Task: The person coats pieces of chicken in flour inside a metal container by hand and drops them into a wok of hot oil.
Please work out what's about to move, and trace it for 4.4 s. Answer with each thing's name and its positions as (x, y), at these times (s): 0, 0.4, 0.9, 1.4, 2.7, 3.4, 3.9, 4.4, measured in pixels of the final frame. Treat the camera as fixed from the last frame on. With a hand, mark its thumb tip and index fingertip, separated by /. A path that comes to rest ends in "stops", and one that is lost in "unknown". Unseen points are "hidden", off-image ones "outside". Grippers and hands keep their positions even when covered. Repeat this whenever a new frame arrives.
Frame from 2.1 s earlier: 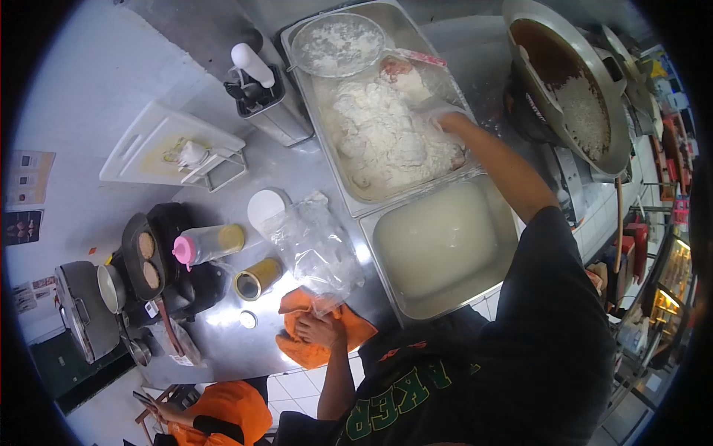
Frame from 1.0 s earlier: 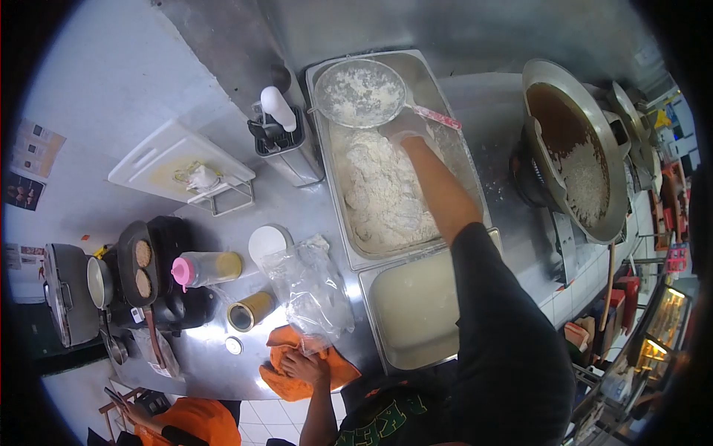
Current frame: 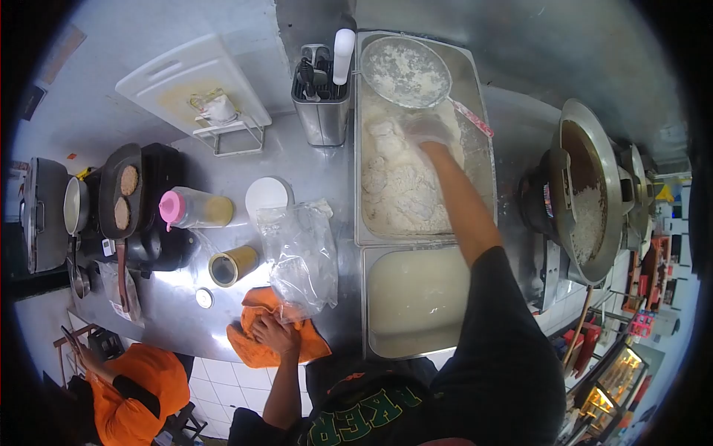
right hand: (401, 122)/(411, 120) (418, 141)/(425, 140) (421, 153)/(421, 153) (406, 173)/(415, 165) (439, 183)/(442, 188) (448, 189)/(451, 196) (439, 138)/(441, 142) (424, 134)/(426, 134)

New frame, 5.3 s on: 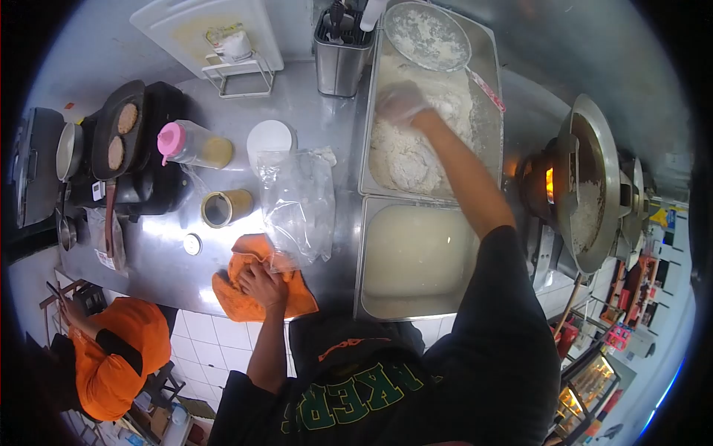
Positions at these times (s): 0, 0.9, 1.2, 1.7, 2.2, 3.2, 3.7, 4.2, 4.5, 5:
heap of flour-coated chicken pieces: (414, 139) (423, 127) (421, 133) (426, 133) (426, 140) (424, 150) (419, 125) (421, 135) (425, 122) (422, 119)
left hand: (268, 264)/(254, 262) (269, 267)/(257, 264) (267, 268)/(257, 266) (266, 266)/(256, 265) (267, 266)/(256, 264) (275, 275)/(263, 270) (370, 176)/(364, 177) (371, 175)/(365, 174) (373, 177)/(370, 177) (375, 178)/(373, 177)
right hand: (387, 111)/(389, 110) (397, 138)/(407, 134) (428, 135)/(435, 134) (433, 135)/(442, 124) (428, 117)/(436, 117) (452, 140)/(446, 140) (378, 171)/(375, 166) (431, 111)/(433, 107) (408, 135)/(420, 125) (408, 121)/(416, 110)

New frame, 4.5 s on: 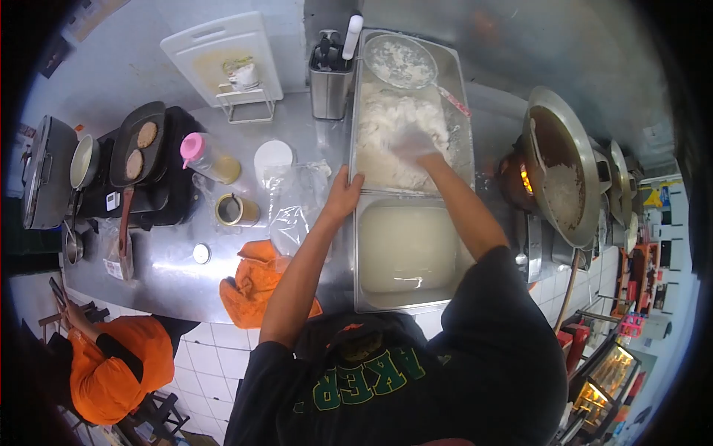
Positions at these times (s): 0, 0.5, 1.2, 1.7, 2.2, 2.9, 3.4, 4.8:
heap of flour-coated chicken pieces: (403, 132) (401, 131) (404, 137) (398, 148) (389, 151) (406, 159) (410, 139) (444, 152)
left hand: (362, 175)/(360, 177) (364, 175)/(362, 177) (363, 175)/(361, 180) (362, 174)/(360, 178) (362, 174)/(361, 175) (367, 180)/(367, 184) (344, 197)/(347, 179) (440, 201)/(435, 196)
right hand: (389, 143)/(399, 135) (389, 133)/(396, 124) (405, 142)/(406, 144) (396, 115)/(397, 114) (366, 99)/(368, 99) (398, 123)/(396, 118) (392, 152)/(389, 145) (399, 178)/(395, 164)

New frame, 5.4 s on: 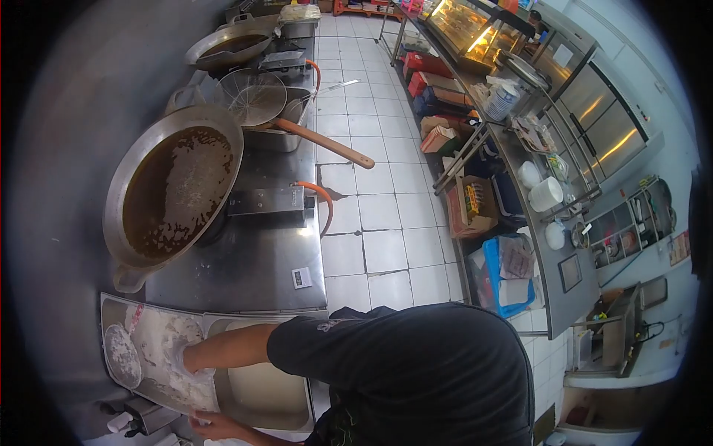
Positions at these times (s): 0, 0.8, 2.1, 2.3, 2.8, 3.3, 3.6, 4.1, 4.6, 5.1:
heap of flour-coated chicken pieces: (176, 351) (179, 367) (188, 365) (189, 361) (190, 360) (185, 365) (186, 359) (179, 373) (179, 373) (182, 360)
left hand: (196, 404)/(193, 409) (206, 415)/(210, 421) stops
right hand: (198, 349)/(188, 345) (175, 365)/(169, 363) (176, 374)/(174, 372) (179, 366)/(174, 359) (163, 376)/(159, 373) (159, 364)/(161, 360) (181, 355)/(176, 346) (179, 365)/(180, 358) (157, 355)/(164, 357) (170, 357)/(174, 359)

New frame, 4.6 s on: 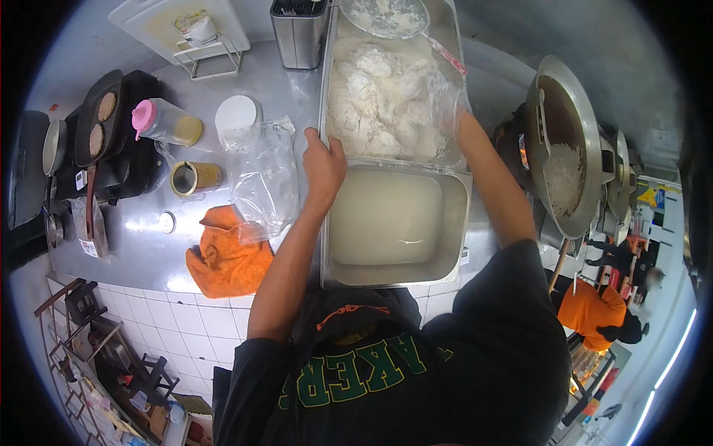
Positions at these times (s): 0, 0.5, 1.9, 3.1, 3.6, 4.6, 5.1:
heap of flour-coated chicken pieces: (384, 103) (379, 96) (377, 95) (395, 90) (378, 94) stops
right hand: (421, 85)/(405, 86) (387, 82)/(376, 82) (350, 93)/(355, 94) (378, 121)/(378, 109) (390, 106)/(396, 96) (394, 97)/(392, 93) (396, 110)/(394, 102)

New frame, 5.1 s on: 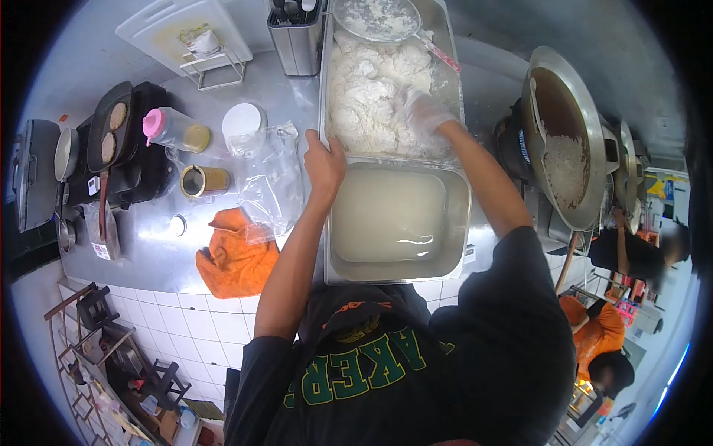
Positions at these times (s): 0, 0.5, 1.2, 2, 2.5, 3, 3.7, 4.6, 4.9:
heap of flour-coated chicken pieces: (375, 100) (381, 105) (378, 112) (367, 116) (381, 117) (390, 106) (379, 109) stops
right hand: (394, 110)/(393, 103) (396, 79)/(399, 74) (401, 81)/(401, 76) (341, 62)/(343, 58) (349, 77)/(356, 73) (341, 103)/(342, 97) (408, 65)/(411, 64) (423, 29)/(424, 24) (405, 62)/(406, 55)

